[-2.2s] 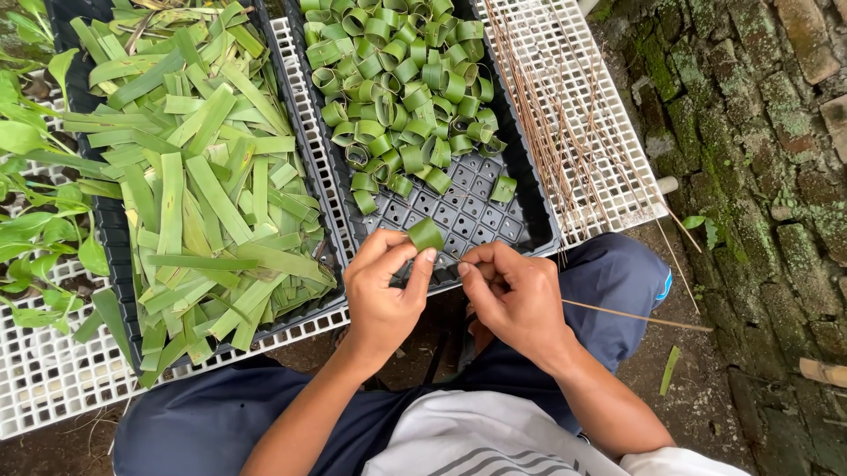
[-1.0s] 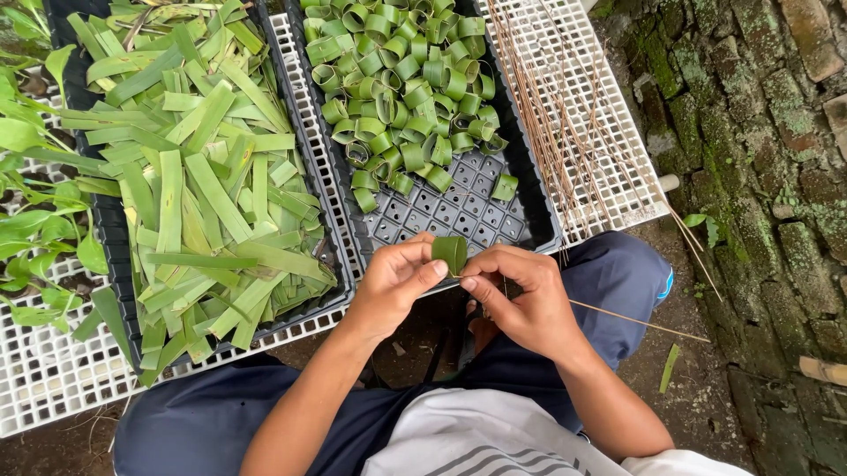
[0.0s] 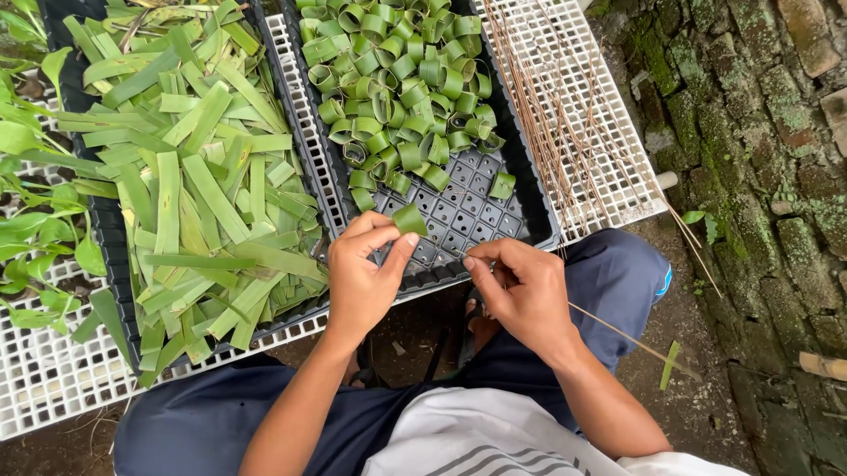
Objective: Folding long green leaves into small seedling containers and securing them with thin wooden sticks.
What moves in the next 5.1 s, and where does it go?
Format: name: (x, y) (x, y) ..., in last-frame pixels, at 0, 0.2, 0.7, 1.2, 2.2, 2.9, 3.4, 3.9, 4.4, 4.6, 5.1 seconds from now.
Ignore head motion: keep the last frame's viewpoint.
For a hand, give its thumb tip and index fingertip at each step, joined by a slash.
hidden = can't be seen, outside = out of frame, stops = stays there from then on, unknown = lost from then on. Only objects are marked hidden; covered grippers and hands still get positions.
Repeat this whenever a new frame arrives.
rolled green leaf ring: (409, 221) (420, 234) (423, 237) (429, 241) (426, 247) (422, 244) (434, 242) (433, 242) (438, 257) (432, 246) (437, 242)
thin wooden stick: (582, 311) (575, 311) (575, 320) (562, 312) (560, 328) (563, 342) (577, 337) (567, 333) (551, 333) (557, 332) (576, 287)
left hand: (414, 235)/(415, 248) (426, 248)/(430, 255) (430, 250)/(431, 260) (432, 253)/(437, 265) (431, 251)/(431, 270) (426, 249)/(429, 264) (439, 260)/(443, 242) (434, 257)/(440, 238) (436, 259)/(456, 254) (433, 251)/(450, 242) (432, 255)/(441, 238)
right hand: (469, 258)/(469, 261) (450, 257)/(455, 253) (486, 254)/(476, 235) (458, 264)/(458, 270) (449, 263)/(442, 275) (445, 257)/(443, 270) (452, 259)/(447, 263) (456, 257)/(456, 264) (451, 261)/(448, 270) (447, 259)/(447, 265) (461, 257)/(460, 264)

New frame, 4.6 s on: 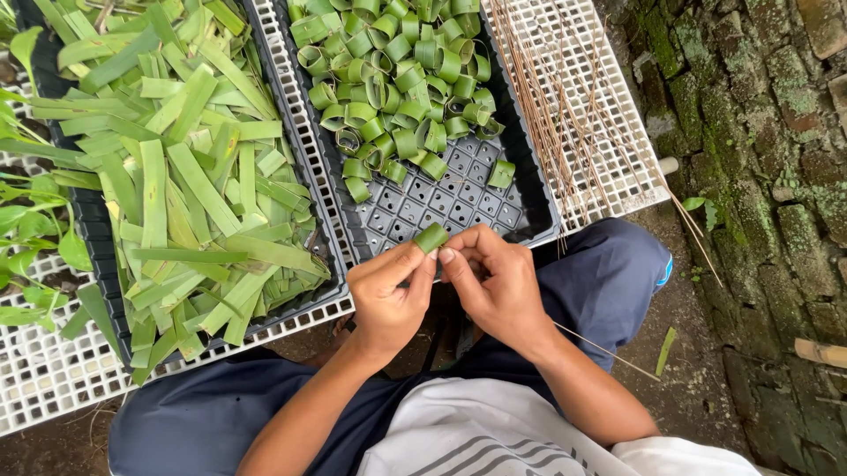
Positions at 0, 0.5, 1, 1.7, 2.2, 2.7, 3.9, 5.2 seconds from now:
rolled green leaf ring: (430, 238) (435, 234) (442, 238) (454, 241) (455, 257) (456, 269) (458, 258) (453, 248)
thin wooden stick: (559, 327) (579, 281) (582, 284) (588, 287) (588, 288) (591, 290) (604, 254) (610, 268)
left hand: (431, 243)/(448, 235) (430, 248)/(439, 230) (436, 250)/(452, 243) (443, 259)/(448, 243) (444, 267)/(446, 268) (446, 276)/(452, 280) (448, 262)/(452, 280) (448, 262)/(448, 266)
right hand: (445, 252)/(445, 258) (460, 250)/(458, 257) (457, 250)/(455, 257) (461, 253)/(461, 259) (460, 267)/(470, 279) (459, 274)/(468, 291) (471, 261)/(474, 272) (469, 256)/(471, 260)

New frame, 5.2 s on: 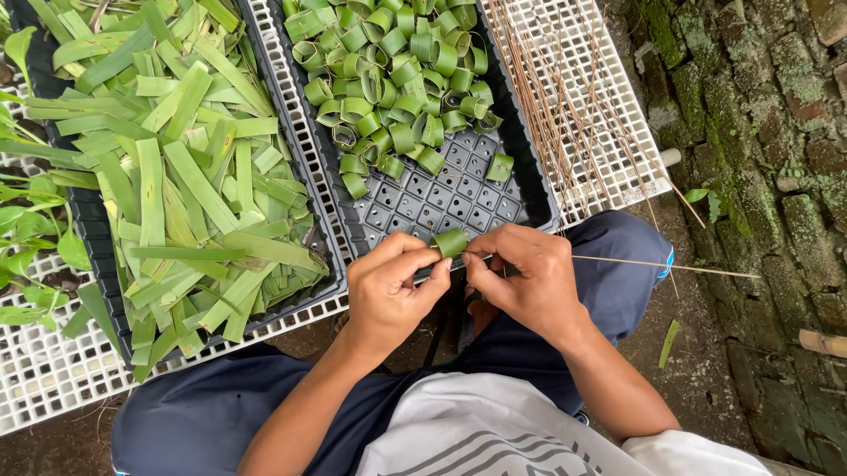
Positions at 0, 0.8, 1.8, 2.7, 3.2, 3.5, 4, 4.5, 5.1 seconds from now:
rolled green leaf ring: (450, 243) (447, 266) (444, 254) (443, 268) (450, 278) (440, 300) (431, 301) (408, 219) hidden
thin wooden stick: (609, 260) (594, 271) (579, 289) (591, 325) (595, 339) (580, 331) (571, 332) (595, 351) (593, 362)
left hand: (445, 256)/(446, 261) (445, 271)/(445, 277) (439, 266)/(441, 277) (443, 279)/(442, 283) (448, 288)/(445, 290) (440, 308)/(440, 318) (430, 310)/(422, 323) (407, 225)/(405, 252) (203, 171)/(207, 151)
right hand: (466, 251)/(468, 254) (462, 265)/(459, 279) (465, 253)/(461, 261) (459, 273)/(460, 281) (467, 289)/(466, 293) (456, 306)/(458, 314) (452, 308)/(455, 317) (486, 276)/(482, 288) (483, 291)/(469, 272)

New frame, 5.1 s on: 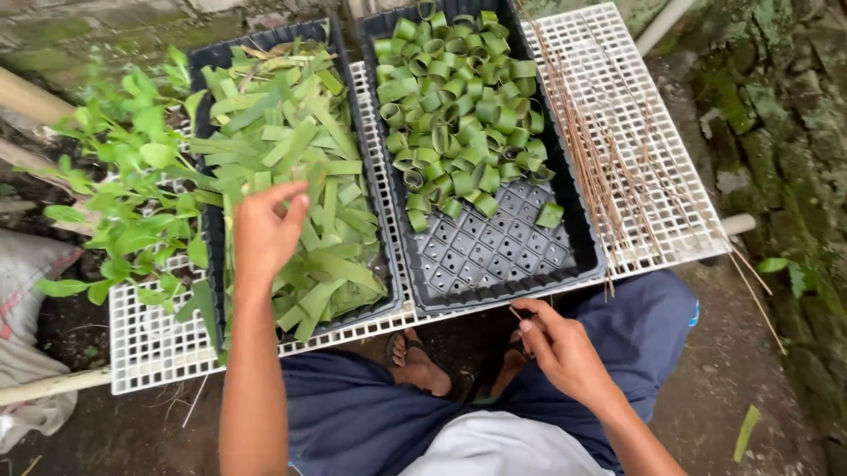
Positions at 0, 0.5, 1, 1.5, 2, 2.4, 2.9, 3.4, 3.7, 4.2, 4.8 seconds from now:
thin wooden stick: (631, 407) (620, 395) (621, 388) (618, 404) (602, 355) (608, 362) (610, 381) (623, 385) (628, 384) (640, 386) (608, 375)
green leaf strip: hidden hidden (339, 256) (355, 254) (465, 298) (485, 295) (486, 284) (495, 304) (496, 307) (493, 312) (485, 294)
left hand: (304, 197)/(309, 182) (302, 228)/(303, 231) (321, 274)/(326, 275) (345, 248)/(343, 237) (459, 282)/(456, 274) (474, 286)/(474, 272) (467, 274)/(482, 267) (470, 284)/(494, 290) (473, 287)/(493, 295) (480, 298)/(490, 303) (479, 302)/(484, 299)
right hand: (524, 324)/(512, 306) (509, 331)/(502, 337) (504, 334)/(500, 339) (499, 348)/(496, 330) (501, 343)/(488, 336) (503, 333)/(494, 329) (490, 300)/(497, 310) (493, 304)/(501, 314) (491, 301)/(493, 312) (515, 309)/(490, 315) (488, 305)/(485, 307)

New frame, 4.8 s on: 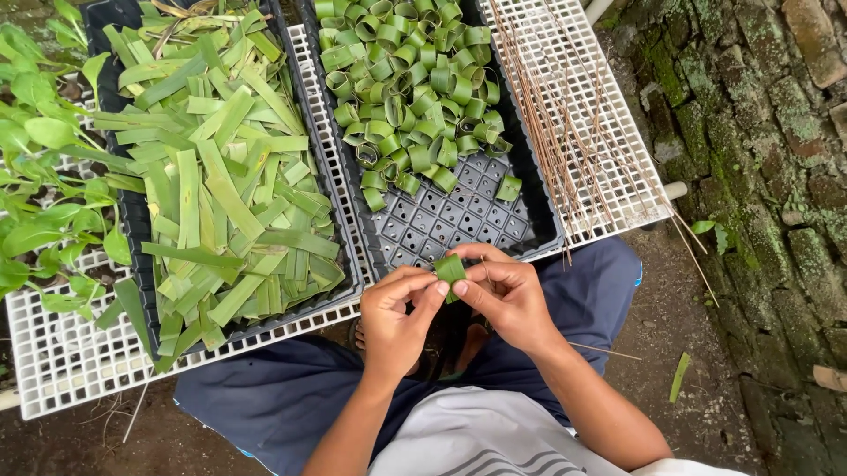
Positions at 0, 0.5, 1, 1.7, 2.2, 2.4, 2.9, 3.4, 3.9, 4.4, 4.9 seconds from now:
thin wooden stick: (574, 344) (578, 338) (591, 342) (608, 351) (599, 345) (592, 339) (592, 339) (612, 352) (586, 340) (562, 325) (570, 335)
green leaf strip: (450, 272) (455, 267) (460, 271) (460, 276) (461, 273) (460, 272) (459, 271) (468, 267) (459, 271) (453, 270) (453, 277)
left hand: (445, 281)/(449, 277) (460, 286)/(457, 264) (465, 293)/(466, 271) (460, 290)/(461, 268) (453, 289)/(464, 266) (456, 287)/(459, 266) (456, 285)/(460, 262) (445, 292)/(454, 269) (446, 276)/(454, 271) (440, 279)/(447, 279) (440, 285)/(448, 279)
right hand: (454, 283)/(450, 285) (454, 283)/(453, 281) (458, 287)/(457, 284) (461, 294)/(454, 286) (461, 287)/(451, 282) (461, 285)/(450, 283) (461, 287)/(448, 280) (474, 276)/(461, 277) (466, 281)/(458, 286) (460, 280)/(460, 256) (466, 283)/(463, 266)

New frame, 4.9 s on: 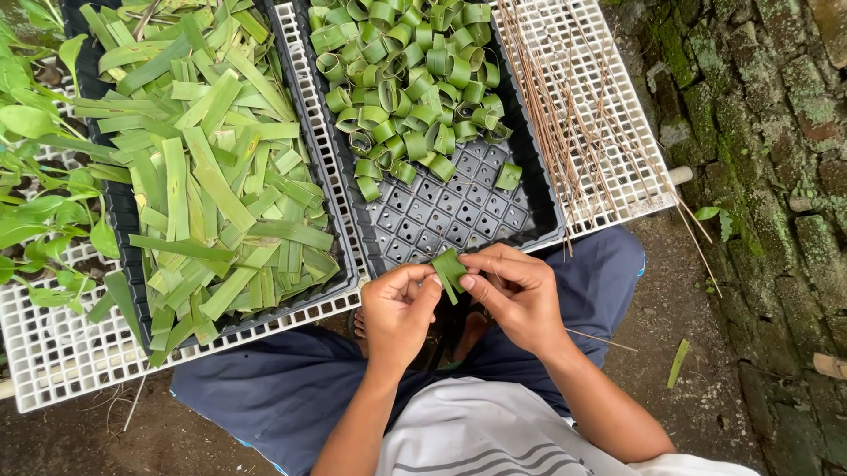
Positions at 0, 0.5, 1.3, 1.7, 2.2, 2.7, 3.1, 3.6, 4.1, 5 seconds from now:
thin wooden stick: (569, 331) (596, 340) (574, 331) (569, 334) (569, 329) (572, 331) (576, 327) (584, 329) (466, 269) (577, 320)
left hand: (435, 278)/(445, 272) (439, 274)/(446, 268) (436, 264)/(445, 269) (433, 263)/(445, 272) (433, 269)/(445, 280) (453, 277)/(456, 268) (449, 275)/(456, 281) (455, 285)/(459, 266) (442, 274)/(445, 259) (447, 279)/(449, 265)
right hand: (463, 276)/(460, 259) (460, 282)/(465, 271) (469, 260)/(459, 252) (465, 273)/(463, 270) (456, 274)/(454, 274) (463, 271)/(461, 274) (458, 276)/(458, 276) (465, 271)/(470, 285) (489, 258)/(458, 264) (469, 283)/(468, 290)

